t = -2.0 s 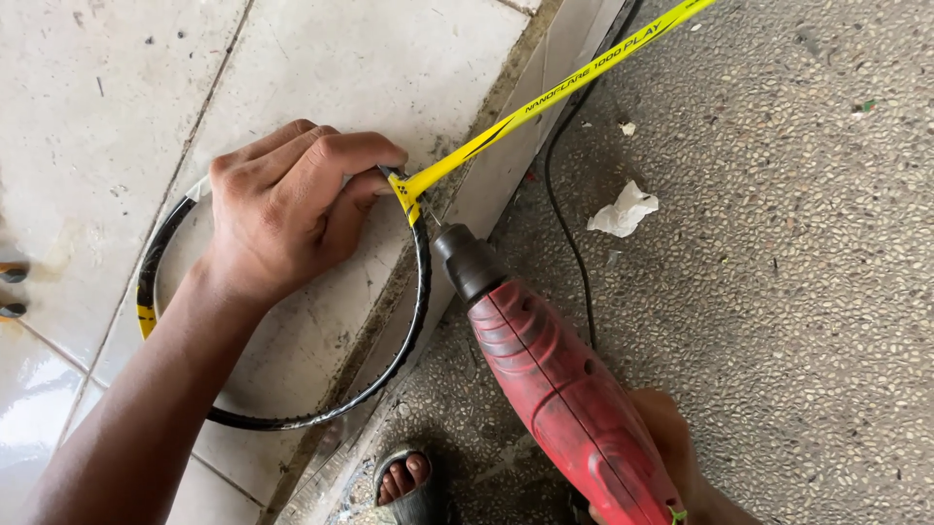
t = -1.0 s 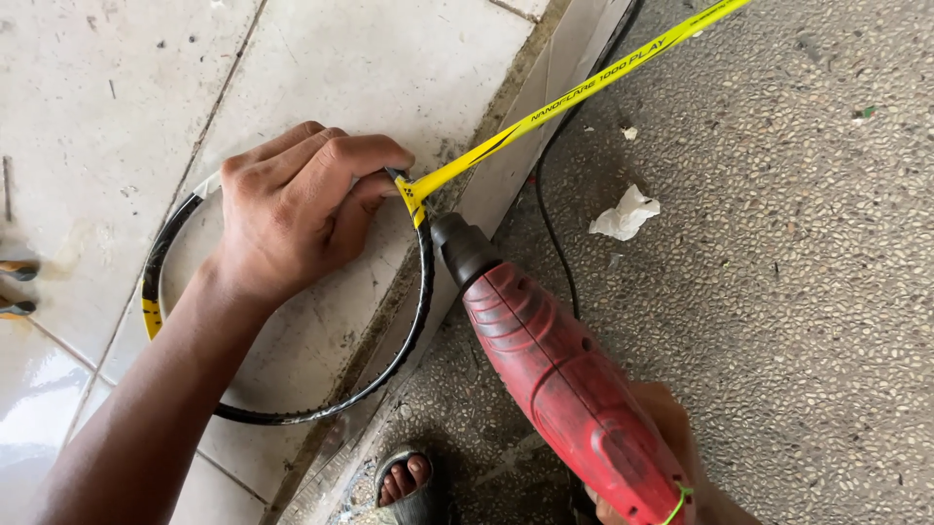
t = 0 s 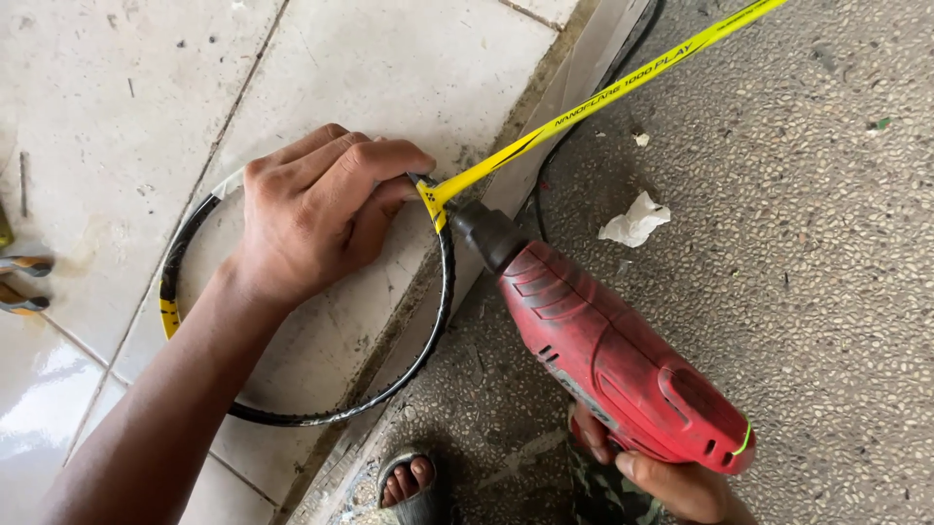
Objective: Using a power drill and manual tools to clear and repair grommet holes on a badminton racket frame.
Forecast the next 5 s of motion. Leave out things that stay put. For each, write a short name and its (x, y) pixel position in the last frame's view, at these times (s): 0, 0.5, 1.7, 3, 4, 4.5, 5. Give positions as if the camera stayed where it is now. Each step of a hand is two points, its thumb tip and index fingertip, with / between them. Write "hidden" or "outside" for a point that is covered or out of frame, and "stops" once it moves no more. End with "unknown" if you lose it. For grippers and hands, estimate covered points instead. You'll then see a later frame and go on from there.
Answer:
yellow and black badminton racket: (441, 194) (438, 196) outside hidden outside outside outside
red power drill: (601, 347) (601, 382) (413, 258) (204, 215) (63, 284) stops
left hand: (418, 169)/(413, 163) (413, 171)/(410, 166) outside unknown
right hand: (624, 460)/(586, 385) (618, 431)/(619, 399) (483, 419)/(446, 293) (290, 325)/(231, 241) outside outside outside

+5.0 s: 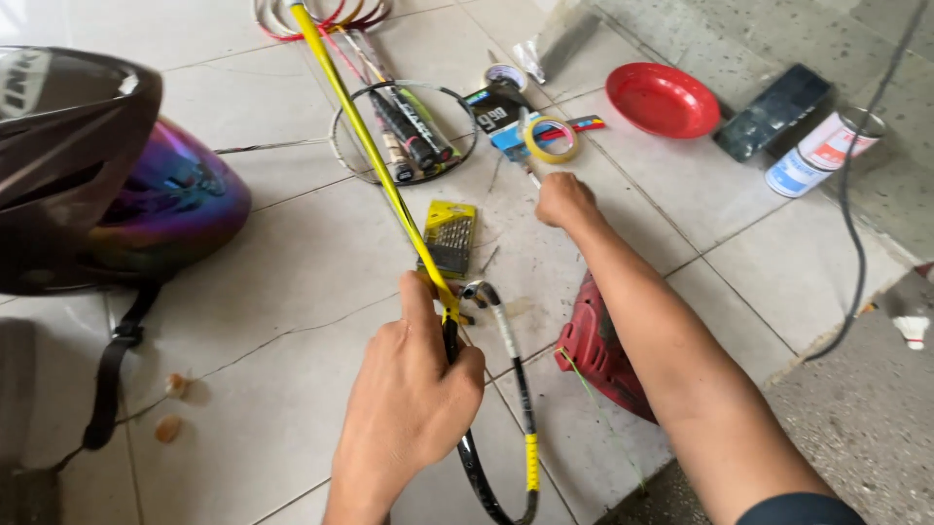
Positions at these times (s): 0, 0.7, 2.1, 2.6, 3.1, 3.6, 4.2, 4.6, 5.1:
yellow and black badminton racket: (448, 303) (652, 381) (736, 413) (741, 415) (717, 398) (738, 410) (746, 417) (749, 416) (754, 415)
awl with clear and red handle: (533, 176) (933, 469) (931, 513) outside outside (918, 519) (817, 510) outside outside
left hand: (457, 360)/(440, 314) (677, 428)/(666, 373) (764, 463)/(743, 392) (782, 460)/(743, 397) (748, 432)/(712, 374) (766, 451)/(736, 386) (776, 463)/(742, 391) (778, 460)/(748, 393) (788, 460)/(752, 389)
right hand: (553, 199)/(560, 196) (781, 409)/(817, 395) (795, 443)/(833, 434) (764, 440)/(800, 440) (835, 473)/(857, 464) (788, 441)/(816, 439) (746, 435)/(768, 418) (810, 442)/(862, 456) (783, 441)/(813, 443)

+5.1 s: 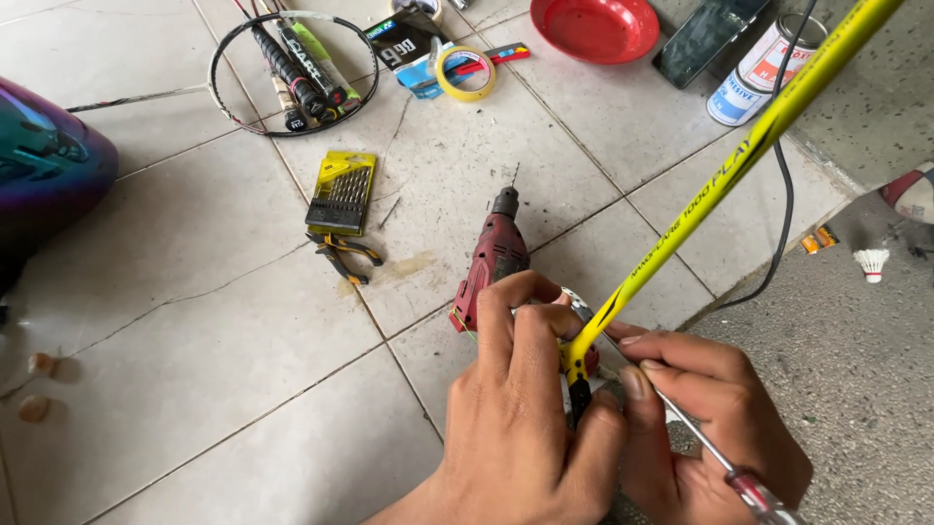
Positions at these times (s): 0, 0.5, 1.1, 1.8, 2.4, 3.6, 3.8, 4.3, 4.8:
yellow and black badminton racket: (576, 350) (569, 351) (582, 358) (587, 357) (595, 367) (596, 375) (638, 399) (782, 460) (790, 459)
awl with clear and red handle: (725, 467) (797, 470) (776, 454) (745, 473) (723, 468) (821, 419) (747, 374) outside outside
left hand: (607, 396)/(576, 321) (594, 401)/(570, 332) (606, 418)/(586, 339) (616, 408)/(585, 333) (632, 411)/(591, 340) (615, 434)/(610, 361) (649, 464)/(663, 368) (772, 498)/(738, 371) (759, 454)/(701, 386)
right hand: (623, 374)/(647, 374) (683, 407)/(713, 392) (632, 371)/(653, 360) (642, 387)/(674, 384) (620, 386)/(635, 382) (751, 372)/(761, 322) (690, 311)/(660, 304) (898, 334)/(865, 326) (897, 339)/(855, 331)

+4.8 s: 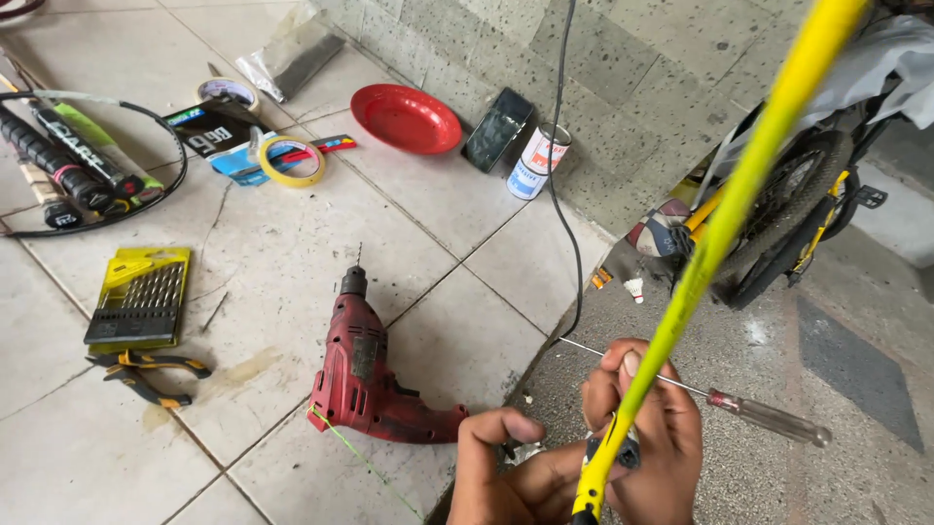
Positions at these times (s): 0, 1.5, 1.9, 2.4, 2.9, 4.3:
yellow and black badminton racket: (591, 481) (350, 366) (310, 355) (185, 338) (221, 352) (279, 344)
red power drill: (358, 367) (358, 367) (358, 367) (358, 367) (358, 367) (399, 359)
awl with clear and red handle: (709, 397) (423, 288) (400, 294) (414, 300) (420, 292) hidden
left hand: (571, 486)/(524, 439) (329, 380)/(361, 384) (291, 367)/(326, 378) (181, 352)/(193, 362) (208, 359)/(204, 378) (268, 339)/(264, 340)
right hand: (627, 367)/(605, 368) (458, 345)/(447, 337) (428, 319)/(429, 312) (356, 389)/(396, 335) (420, 313)/(422, 301) (415, 424)/(426, 379)

